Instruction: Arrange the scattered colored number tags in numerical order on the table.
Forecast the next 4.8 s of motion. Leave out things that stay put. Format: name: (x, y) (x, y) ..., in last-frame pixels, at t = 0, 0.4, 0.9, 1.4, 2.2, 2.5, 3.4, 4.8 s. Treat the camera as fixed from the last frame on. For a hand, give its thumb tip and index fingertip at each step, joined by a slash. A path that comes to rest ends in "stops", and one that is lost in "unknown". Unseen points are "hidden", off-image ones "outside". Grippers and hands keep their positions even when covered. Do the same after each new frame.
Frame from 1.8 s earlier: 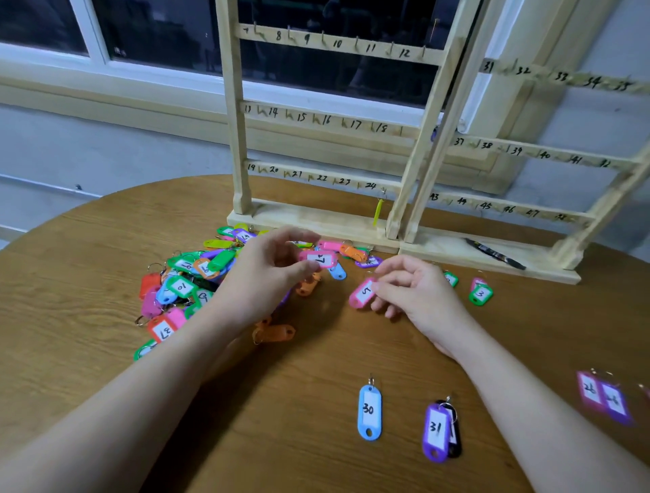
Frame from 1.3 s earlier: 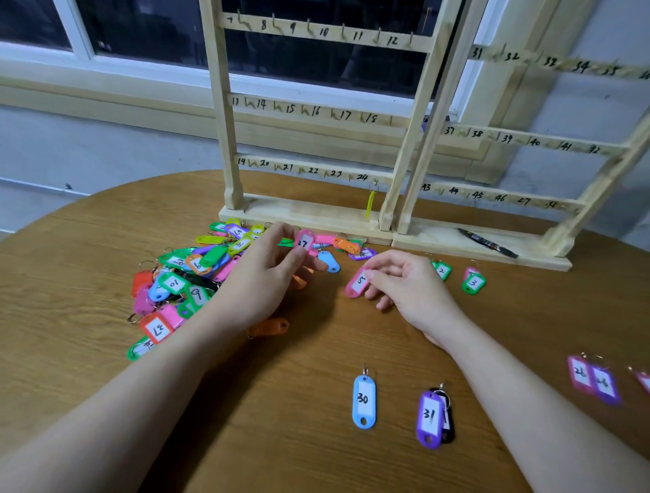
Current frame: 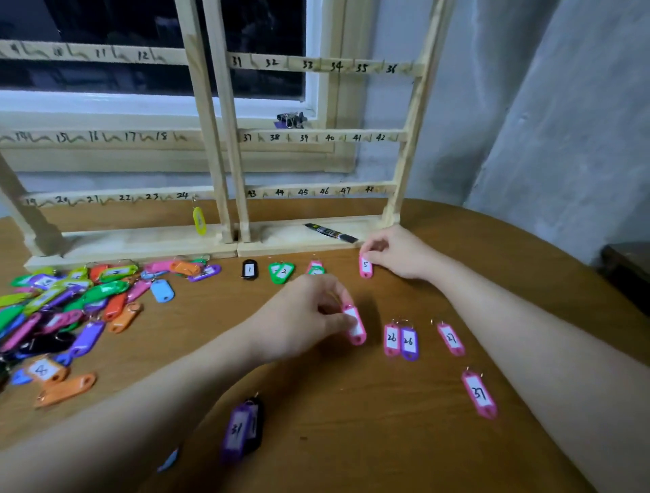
pink tag 27: (353, 324) (444, 334) (439, 338) stops
light blue tag 6: (162, 291) (162, 291) (162, 291) (162, 291) (158, 287) (188, 299) (184, 303) (414, 264)
red tag 4: (115, 306) (115, 306) (115, 306) (115, 306) hidden hidden (128, 299) (348, 269)
left hand: (354, 319)/(351, 311) (443, 314)/(442, 319) (409, 300)/(406, 296) (77, 352)/(65, 343) (121, 309)/(110, 322) (94, 304)/(91, 318) (120, 304)/(114, 313) (347, 259)/(325, 274)
right hand: (364, 256)/(360, 259) (427, 253)/(419, 257) (454, 268)/(447, 274) (239, 276)/(236, 286) (165, 279)/(177, 294) (194, 295)/(197, 311) (188, 297)/(188, 311) (420, 250)/(417, 257)

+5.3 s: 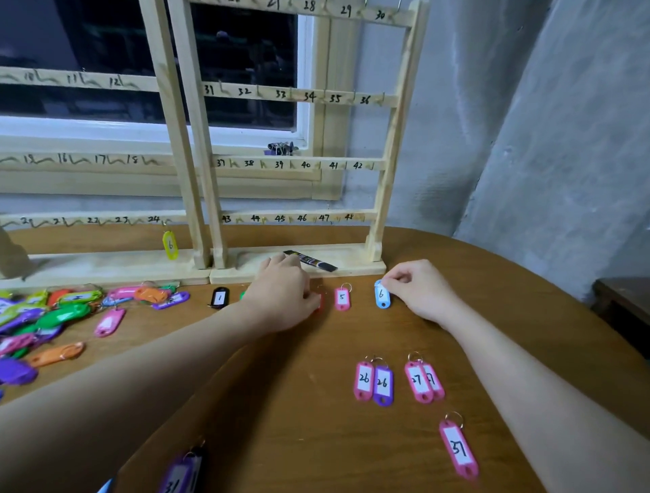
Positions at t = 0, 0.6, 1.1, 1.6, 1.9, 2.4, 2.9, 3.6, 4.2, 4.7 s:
orange tag 12: (151, 295) (151, 295) (151, 295) (128, 291) (115, 286) (118, 303) (140, 311) (150, 323) (235, 302) (256, 321)
green tag 29: hidden hidden hidden hidden hidden hidden (45, 315) (38, 316) (89, 328) (159, 324)
left hand: (319, 293)/(300, 303) (153, 288)/(139, 295) (57, 336)/(52, 317) (47, 316)/(50, 302) (39, 313)/(43, 311) (41, 309)/(55, 317) (51, 318)/(40, 318) (39, 314)/(34, 326) (86, 331)/(81, 335) (157, 326)/(171, 298)
right hand: (382, 278)/(378, 282) (337, 255)/(336, 267) (159, 302)/(164, 298) (138, 292)/(142, 293) (119, 298)/(126, 310) (127, 301)/(129, 309) (152, 306)/(162, 309) (156, 310)/(147, 305) (236, 290)/(231, 286) (258, 308)/(252, 308)

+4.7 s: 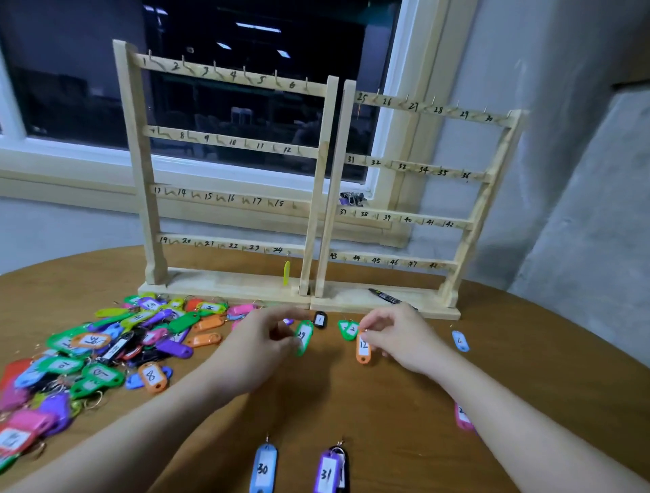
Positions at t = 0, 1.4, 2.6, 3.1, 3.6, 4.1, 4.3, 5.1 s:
orange tag 12: (364, 347) (352, 353) stops
green tag 29: (303, 336) (536, 419) (621, 441) stops
pink tag 18: (258, 338) (258, 338) (258, 338) (258, 338) (258, 337) (293, 336) (278, 348) (273, 361)
orange tag 4: (203, 340) (203, 340) (203, 340) (203, 340) hidden hidden hidden (247, 348)
left hand: (297, 338)/(312, 317) (527, 399)/(528, 404) (475, 347)/(477, 352) (193, 349)/(192, 340) (217, 335)/(208, 327) (217, 344)/(204, 339) (210, 333)/(201, 339) (239, 346)/(251, 329)
right hand: (364, 335)/(360, 334) (613, 395)/(607, 404) (618, 401)/(617, 412) (364, 338)/(363, 355) (258, 333)/(259, 320) (298, 340)/(301, 342) (286, 348)/(279, 349) (281, 346)/(271, 349)

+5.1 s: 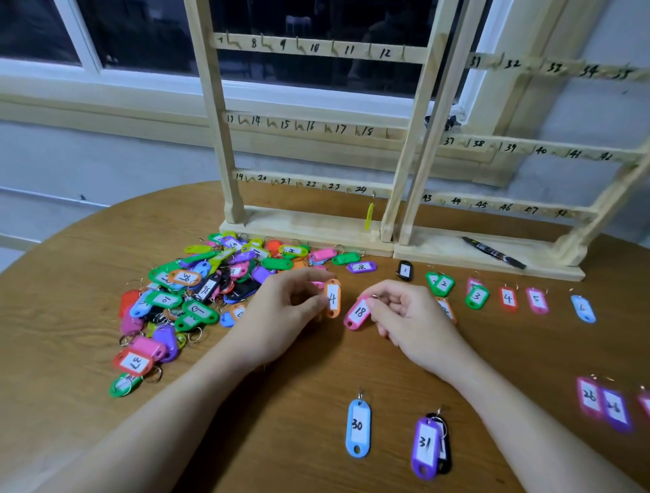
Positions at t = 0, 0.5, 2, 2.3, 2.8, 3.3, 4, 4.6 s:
pink tag 18: (359, 313) (361, 315) (590, 353) (545, 342) (575, 334) (621, 354) (615, 354) (615, 354)
orange tag 4: (332, 298) (327, 310) (516, 304) stops
left hand: (324, 296)/(336, 279) (329, 290)/(326, 302) (512, 266)/(512, 267) (427, 260)/(431, 263) (330, 312)/(332, 308) (314, 326)/(321, 321) (247, 364)/(243, 365) (209, 341)/(208, 340)
right hand: (368, 299)/(358, 301) (370, 298)/(357, 303) (599, 338)/(601, 337) (547, 325)/(550, 330) (576, 314)/(566, 320) (631, 327)/(610, 325) (368, 310)/(360, 317) (285, 311)/(284, 305)

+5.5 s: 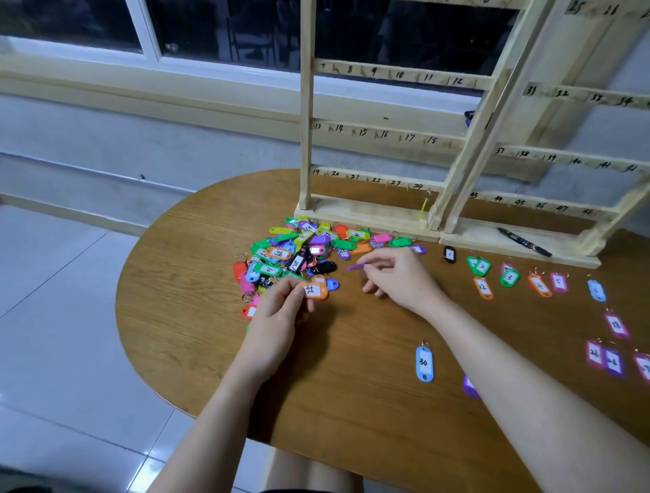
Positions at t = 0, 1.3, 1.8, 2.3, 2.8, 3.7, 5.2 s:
orange tag 25: (312, 291) (335, 311) (367, 312) (497, 298) (534, 304) (549, 344) (545, 341)
purple tag 5: (357, 266) (372, 290) (474, 301) (574, 280) (564, 281) stops
pink tag 12: (380, 256) (380, 256) (380, 256) (380, 256) (380, 256) (380, 256) (382, 271)
left hand: (301, 287)/(312, 302) (328, 306)/(327, 307) (360, 306)/(358, 298) (492, 285)/(491, 288) (527, 288)/(532, 292) (552, 335)/(553, 330) (315, 270)/(310, 272)
right hand: (365, 266)/(357, 264) (383, 297)/(390, 304) (488, 307)/(484, 315) (588, 289)/(586, 302) (578, 278)/(587, 295) outside (395, 249)/(390, 263)

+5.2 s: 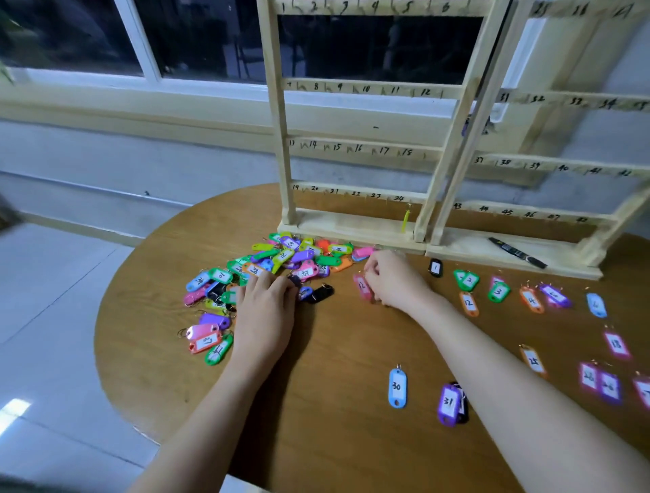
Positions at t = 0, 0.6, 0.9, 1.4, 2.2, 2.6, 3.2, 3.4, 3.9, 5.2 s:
pink tag 12: (363, 287) (349, 324) (353, 319) (372, 312) (474, 327) (498, 339) (476, 334) (492, 313) (466, 305) hidden
black tag 1: (320, 294) (324, 284) (312, 277) (321, 285) (429, 270) (438, 264) (442, 270) stops
purple tag 30: (398, 264) (398, 264) (398, 264) (398, 264) (398, 264) (398, 264) (398, 264) (398, 273) (389, 273) (360, 278)
green tag 18: (385, 258) (385, 258) (385, 258) (385, 258) (385, 258) (385, 258) (385, 258) (385, 258) (385, 258) (408, 286)
left hand: (291, 288)/(288, 290) (319, 281)/(311, 289) (308, 277)/(306, 290) (315, 281)/(316, 295) (424, 265)/(422, 273) (435, 254)/(432, 261) (381, 267)/(378, 264) (381, 271)/(376, 271) (378, 256)/(381, 261) (351, 258)/(352, 266)
right hand: (375, 265)/(370, 279) (341, 318)/(354, 306) (348, 309)/(353, 315) (376, 312)/(370, 296) (478, 316)/(476, 316) (504, 326)/(498, 323) (485, 323)/(477, 320) (496, 300)/(489, 302) (472, 288)/(467, 286) (412, 288)/(399, 287)

